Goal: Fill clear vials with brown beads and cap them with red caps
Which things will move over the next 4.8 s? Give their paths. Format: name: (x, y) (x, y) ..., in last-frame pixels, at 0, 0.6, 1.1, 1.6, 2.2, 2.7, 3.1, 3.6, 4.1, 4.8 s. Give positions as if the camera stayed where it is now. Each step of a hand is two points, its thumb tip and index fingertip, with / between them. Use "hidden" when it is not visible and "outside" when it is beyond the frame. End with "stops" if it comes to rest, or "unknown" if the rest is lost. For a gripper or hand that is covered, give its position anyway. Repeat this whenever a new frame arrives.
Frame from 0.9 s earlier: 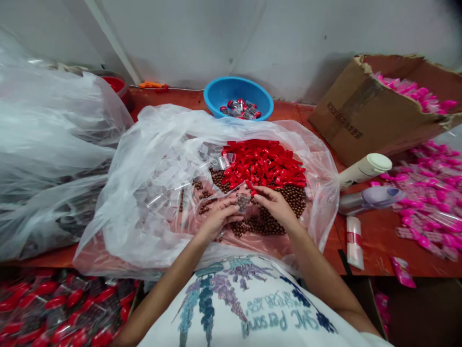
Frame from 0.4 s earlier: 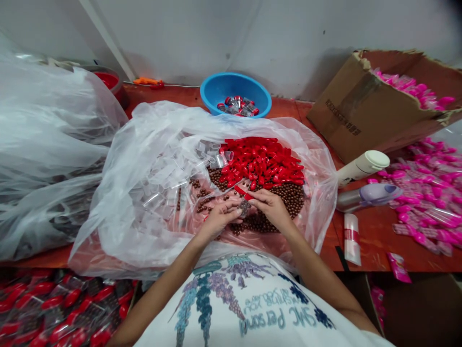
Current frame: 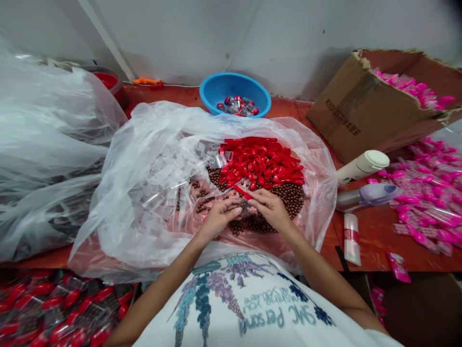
clear plastic vial: (243, 205) (242, 216) (237, 210) (229, 205) (236, 211) (235, 219) (232, 219) (217, 233) (212, 234) (212, 234)
red vial cap: (244, 193) (242, 206) (238, 199) (228, 194) (237, 200) (236, 208) (229, 208) (212, 223) (206, 222) (206, 222)
left hand: (244, 211)/(247, 204) (231, 193)/(249, 205) (231, 191)/(249, 196) (221, 189)/(239, 192) (237, 196)/(247, 193) (236, 202)/(246, 204) (228, 204)/(240, 205) (192, 193)/(195, 186) (180, 186)/(187, 176) (193, 187)/(195, 174)
right hand: (250, 202)/(244, 191) (242, 224)/(238, 202) (241, 223)/(244, 190) (257, 210)/(256, 208) (237, 224)/(239, 191) (236, 227)/(235, 203) (234, 229)/(231, 202) (221, 249)/(216, 216) (235, 226)/(226, 222) (256, 209)/(246, 205)

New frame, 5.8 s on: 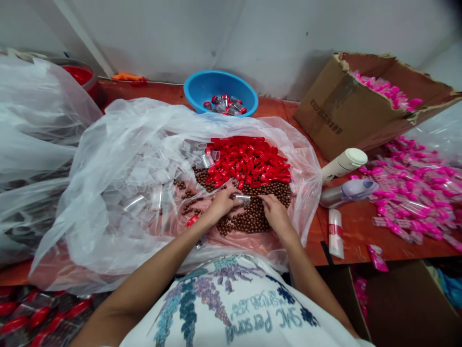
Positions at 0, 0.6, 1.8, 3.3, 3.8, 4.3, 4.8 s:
clear plastic vial: (243, 200) (247, 201) (235, 205) (226, 217) (220, 217) (225, 220) (189, 219)
red vial cap: hidden hidden (251, 194) (228, 206) (225, 205) (227, 209) (189, 207)
left hand: (241, 202)/(243, 195) (247, 205)/(242, 198) (233, 210)/(236, 203) (224, 197)/(236, 201) (219, 197)/(226, 192) (224, 200)/(233, 201) (178, 203)/(191, 201)
right hand: (266, 203)/(257, 195) (265, 199)/(257, 189) (254, 186)/(250, 181) (228, 226)/(223, 202) (238, 211)/(237, 205) (223, 232)/(223, 201) (207, 237)/(204, 206)

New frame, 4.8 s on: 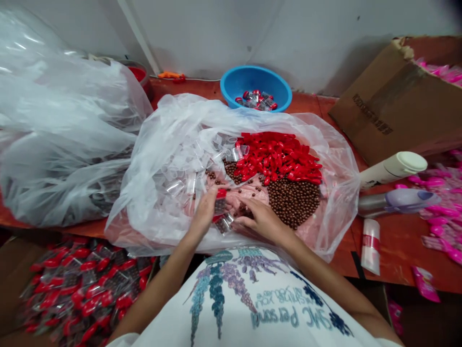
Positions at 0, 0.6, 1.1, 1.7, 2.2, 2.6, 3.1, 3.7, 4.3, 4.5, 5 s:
clear plastic vial: (225, 224) (216, 223) (226, 202) hidden hidden hidden hidden hidden hidden hidden hidden
red vial cap: (218, 218) (210, 218) (229, 191) hidden hidden hidden hidden hidden hidden hidden hidden
clear plastic vial: (220, 204) (199, 216) (227, 200) hidden hidden hidden hidden hidden hidden hidden hidden
red vial cap: (221, 194) (198, 205) (226, 189) hidden hidden hidden hidden hidden hidden hidden hidden
clear plastic vial: hidden hidden hidden hidden hidden (236, 199) (236, 200) (236, 202) (265, 208) (270, 209) (264, 197)
clear plastic vial: hidden hidden hidden hidden hidden (243, 192) (279, 196) (267, 171) stops
left hand: (213, 188)/(221, 189) (194, 200)/(205, 202) (218, 184)/(227, 179) (179, 162)/(180, 155) (182, 161)/(183, 154) (236, 198)/(241, 189) unknown
right hand: (236, 223)/(234, 194) (222, 235)/(214, 214) (223, 205)/(224, 191) (271, 86)/(279, 88) (281, 191)/(279, 178) (267, 193)/(260, 185) (281, 189)/(278, 188) (281, 184)/(279, 174) (288, 207)/(281, 199) (286, 207)/(278, 201) (286, 183)/(279, 179)

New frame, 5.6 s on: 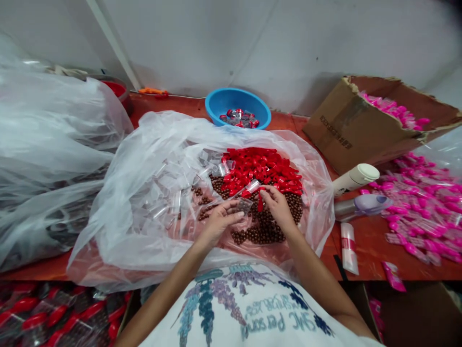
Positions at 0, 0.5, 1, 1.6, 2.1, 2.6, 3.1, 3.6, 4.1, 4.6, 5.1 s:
clear plastic vial: (244, 206) (246, 212) (245, 215) (243, 217) (243, 219) (244, 222) (243, 225) (235, 234) (237, 241) (228, 241) (228, 241)
red vial cap: (261, 200) (271, 196) (263, 198) (242, 203) (241, 204) (242, 207) (241, 212) (235, 222) (236, 230) (222, 230) (222, 230)
clear plastic vial: (253, 186) (253, 186) (253, 186) (253, 186) (253, 186) (253, 186) (253, 186) (253, 186) (253, 186) (245, 183) (244, 209)
left hand: (244, 215)/(243, 203) (246, 219)/(246, 208) (242, 219)/(244, 209) (241, 220)/(244, 211) (240, 222)/(243, 212) (243, 226)/(245, 213) (232, 211)/(243, 214) (236, 212)/(244, 222) (241, 207)/(244, 203) (249, 190)/(250, 178) (245, 214)/(251, 209)
right hand: (262, 192)/(260, 188) (270, 196)/(272, 192) (271, 195)/(265, 195) (250, 208)/(246, 201) (251, 209)/(246, 203) (254, 210)/(249, 205) (241, 234)/(241, 210) (239, 243)/(237, 216) (237, 257)/(236, 225) (258, 208)/(249, 205) (265, 194)/(262, 190)

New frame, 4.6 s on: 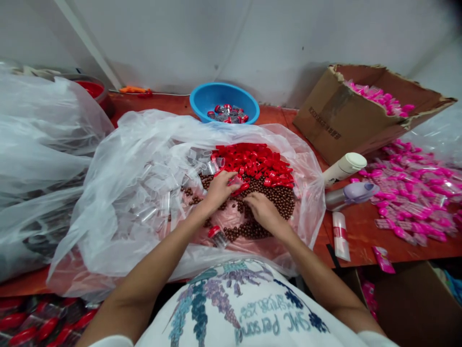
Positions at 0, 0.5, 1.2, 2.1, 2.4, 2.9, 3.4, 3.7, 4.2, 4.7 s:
clear plastic vial: (235, 180) (236, 207) (258, 201) (252, 214) (265, 212) (272, 206) (254, 206) (248, 208) (247, 208) (244, 211)
red vial cap: hidden hidden (273, 193) (276, 198) (279, 200) (292, 198) (260, 197) (256, 199) (253, 198) (250, 203)
left hand: (239, 187)/(239, 175) (237, 211)/(242, 206) (261, 208)/(260, 196) (250, 220)/(257, 214) (263, 217)/(269, 212) (271, 214)/(272, 201) (253, 215)/(254, 202) (248, 216)/(249, 202) stops
right hand: (249, 205)/(240, 202) (256, 190)/(253, 186) (272, 202)/(271, 196) (279, 204)/(277, 196) (281, 205)/(281, 197) (293, 202)/(293, 194) (270, 204)/(265, 196) (267, 204)/(261, 195) (262, 204)/(258, 197) (256, 211)/(251, 199)

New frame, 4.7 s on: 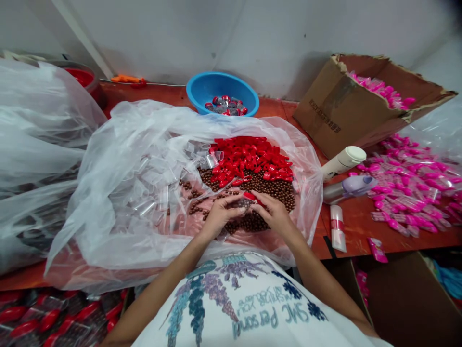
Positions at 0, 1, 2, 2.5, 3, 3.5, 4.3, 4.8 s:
clear plastic vial: (244, 204) (238, 213) (233, 215) (234, 219) (231, 218) (226, 226) (219, 231) hidden
red vial cap: (250, 197) (240, 201) (233, 203) (234, 207) (232, 208) (225, 214) (212, 225) hidden
clear plastic vial: hidden hidden hidden hidden hidden hidden (198, 204) (244, 212)
clear plastic vial: hidden hidden hidden hidden hidden hidden (206, 197) (262, 209)
left hand: (247, 211)/(246, 196) (235, 193)/(245, 194) (227, 199)/(235, 193) (227, 204)/(237, 197) unknown
right hand: (255, 204)/(250, 193) (241, 222)/(243, 196) (232, 223)/(232, 196) (240, 209)/(232, 202) (230, 230)/(231, 200) (228, 233)/(223, 211) (221, 218)/(220, 199) (276, 204)/(272, 201)

